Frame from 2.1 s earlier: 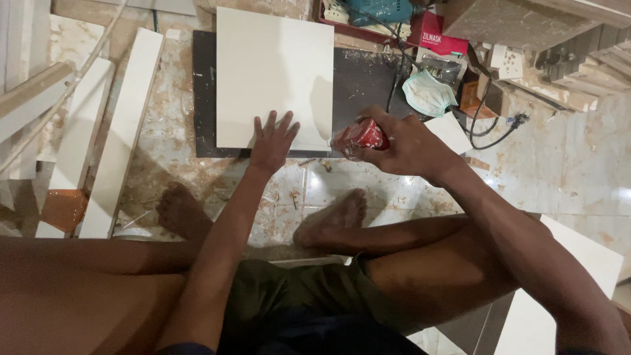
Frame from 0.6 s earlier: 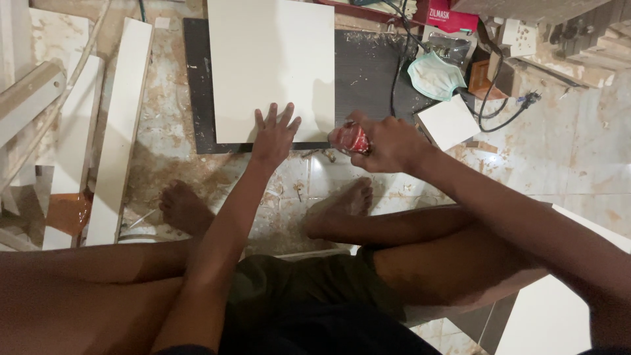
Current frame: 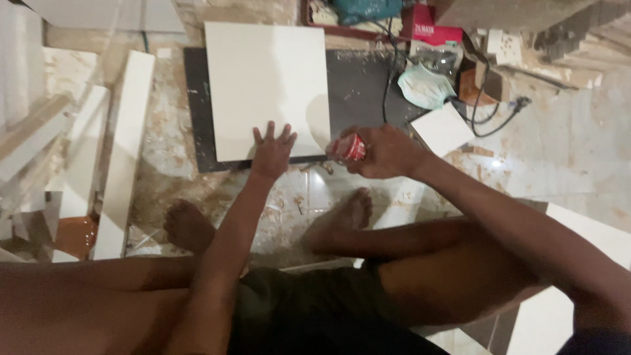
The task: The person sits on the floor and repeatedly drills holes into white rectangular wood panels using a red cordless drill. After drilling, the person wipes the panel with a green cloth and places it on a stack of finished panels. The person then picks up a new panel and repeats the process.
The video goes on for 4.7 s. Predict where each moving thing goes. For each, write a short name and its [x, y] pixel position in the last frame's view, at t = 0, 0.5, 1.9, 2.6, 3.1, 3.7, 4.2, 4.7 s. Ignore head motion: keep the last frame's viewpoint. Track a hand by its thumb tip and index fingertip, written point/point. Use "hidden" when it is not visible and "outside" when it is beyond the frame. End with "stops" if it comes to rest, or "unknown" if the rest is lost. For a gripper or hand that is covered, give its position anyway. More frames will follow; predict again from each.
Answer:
red electric drill: [352, 148] [369, 132] [357, 132] [355, 135] [380, 118] [353, 83] [198, 141] [195, 153]
left hand: [287, 159]/[297, 139] [284, 158]/[295, 137] [285, 156]/[296, 137] [287, 157]/[299, 134] [286, 159]/[297, 138] [322, 174]/[315, 173] [255, 157]/[249, 163] [258, 160]/[255, 156]
right hand: [342, 168]/[338, 139] [357, 157]/[357, 124] [346, 144]/[350, 122] [343, 148]/[345, 127] [359, 140]/[364, 118] [342, 121]/[336, 81] [199, 171]/[191, 135] [196, 180]/[190, 146]

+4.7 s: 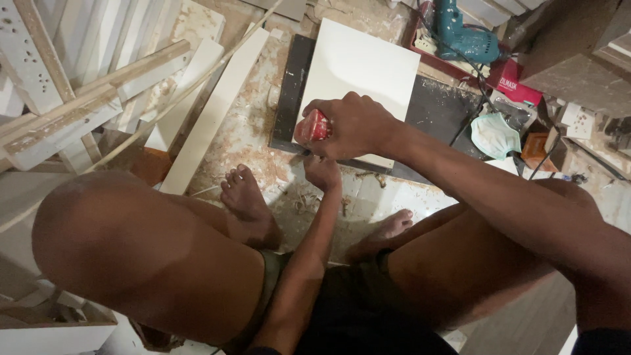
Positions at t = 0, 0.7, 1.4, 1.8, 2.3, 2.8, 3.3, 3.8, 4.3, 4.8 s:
red electric drill: [314, 126] [313, 130] [310, 129] [309, 121] [329, 99] [331, 109] [324, 112] [315, 115] [316, 115] [325, 102]
left hand: [324, 153]/[322, 149] [329, 150]/[318, 154] [328, 153]/[314, 156] [328, 152]/[320, 158] [332, 153]/[319, 156] [333, 151]/[319, 155] [333, 151]/[320, 153] [323, 154]/[316, 159] [331, 153]/[323, 156] [339, 151]/[318, 153]
right hand: [311, 150]/[308, 119] [309, 150]/[307, 119] [309, 145]/[307, 117] [302, 140]/[303, 115] [317, 124]/[321, 96] [320, 129]/[325, 103] [316, 132]/[319, 106] [312, 133]/[314, 105] [314, 130]/[315, 105] [324, 126]/[327, 100]

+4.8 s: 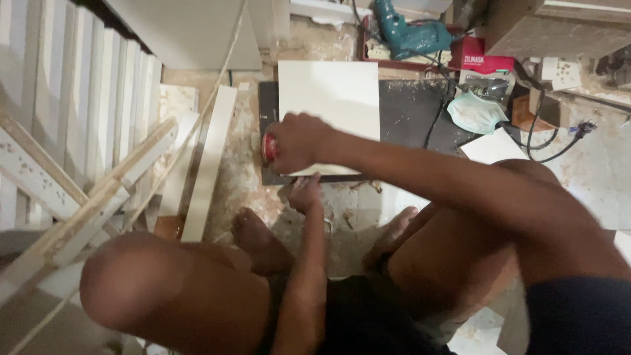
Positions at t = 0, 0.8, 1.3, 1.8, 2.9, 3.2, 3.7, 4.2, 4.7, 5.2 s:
red electric drill: [270, 147] [387, 174] [430, 148] [426, 152] stops
white wood panel with red dot: [329, 110] [329, 110] [329, 110] [329, 110] [329, 110] [329, 110] [329, 110] [329, 110] [332, 125] [323, 114]
green face-mask cloth: [477, 113] [477, 113] [477, 113] [477, 113] [278, 125] [279, 107] [362, 117] [381, 188] [374, 177] [374, 178]
left hand: [320, 173]/[304, 179] [381, 167]/[377, 166] [322, 157]/[301, 157] [265, 169]/[259, 177] [285, 179]/[262, 185] [298, 164]/[284, 175] [284, 166]/[282, 177] [291, 166]/[278, 170] [293, 174]/[285, 167] [318, 153]/[291, 150]
right hand: [273, 169]/[275, 143] [385, 211]/[393, 160] [419, 160]/[429, 161] [433, 140]/[444, 139] [295, 138]/[287, 130] [295, 115]/[286, 101] [368, 140]/[365, 123] [384, 173]/[391, 175] [381, 171]/[382, 178] [390, 169]/[387, 163]

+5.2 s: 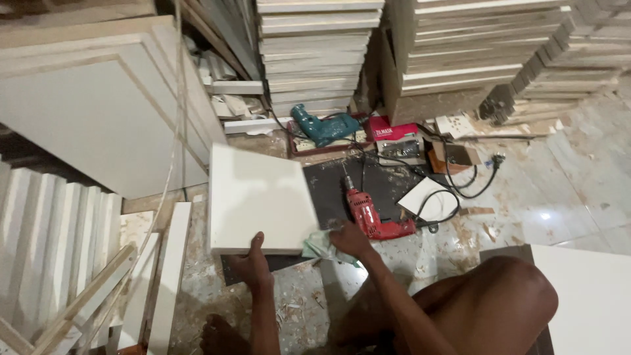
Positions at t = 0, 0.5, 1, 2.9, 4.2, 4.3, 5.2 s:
white wood panel with red dot: [260, 202] [276, 206] [263, 208] [265, 212] [319, 167] [357, 136] outside
green face-mask cloth: [325, 247] [332, 241] [335, 223] [297, 174] [363, 239] stops
left hand: [260, 236]/[237, 238] [281, 254]/[296, 232] [288, 248]/[295, 235] [284, 245]/[281, 230] unknown
right hand: [331, 235]/[331, 229] [337, 189]/[302, 196] [323, 205]/[335, 215] [293, 188]/[291, 175] [395, 195]/[398, 188] [453, 179]/[454, 172] [559, 6]/outside

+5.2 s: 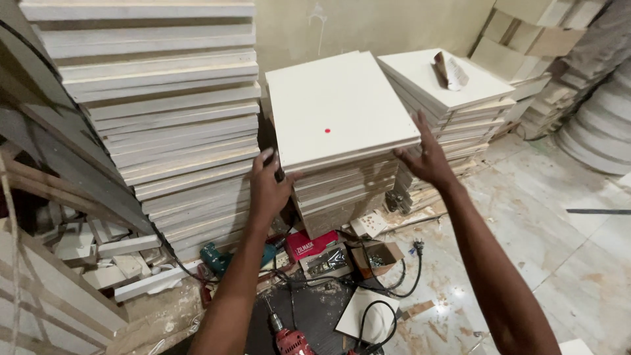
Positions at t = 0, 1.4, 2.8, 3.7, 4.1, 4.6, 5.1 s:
white wood panel with red dot: [338, 108] hidden [343, 83] [343, 83] [343, 83] hidden hidden
plain white wood panel: hidden outside [211, 348] outside outside outside outside
left hand: [300, 171]/[277, 152] outside outside outside outside outside outside
right hand: [391, 149]/[407, 113] outside [279, 302]/[288, 280] outside/[223, 346] [240, 344]/[212, 342] outside/[270, 343] outside

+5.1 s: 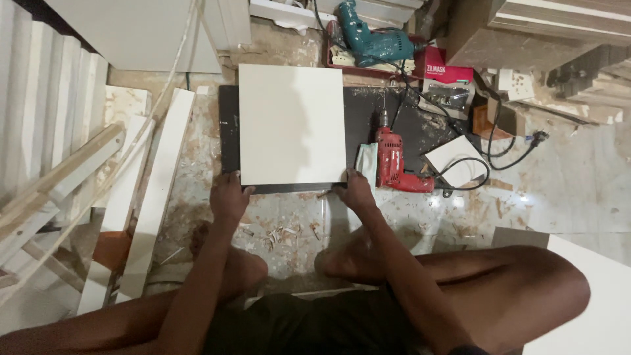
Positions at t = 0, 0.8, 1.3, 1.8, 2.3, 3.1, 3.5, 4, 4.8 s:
red electric drill: [391, 161] [391, 161] [391, 161] [392, 152] [415, 161] [373, 170] [373, 170] [373, 170] [368, 173]
left hand: [253, 191]/[236, 173] [249, 190]/[238, 176] [328, 196]/[345, 177] [346, 177]/[350, 177] [296, 187]/[308, 165] [297, 180]/[311, 165] [298, 180]/[311, 165] stops
right hand: [339, 190]/[347, 173] [343, 188]/[349, 184] [385, 194]/[396, 149] [385, 184]/[380, 157] [413, 186]/[406, 149] [368, 189]/[368, 158] [372, 190]/[371, 159] [372, 186]/[370, 156] [368, 194]/[366, 159]

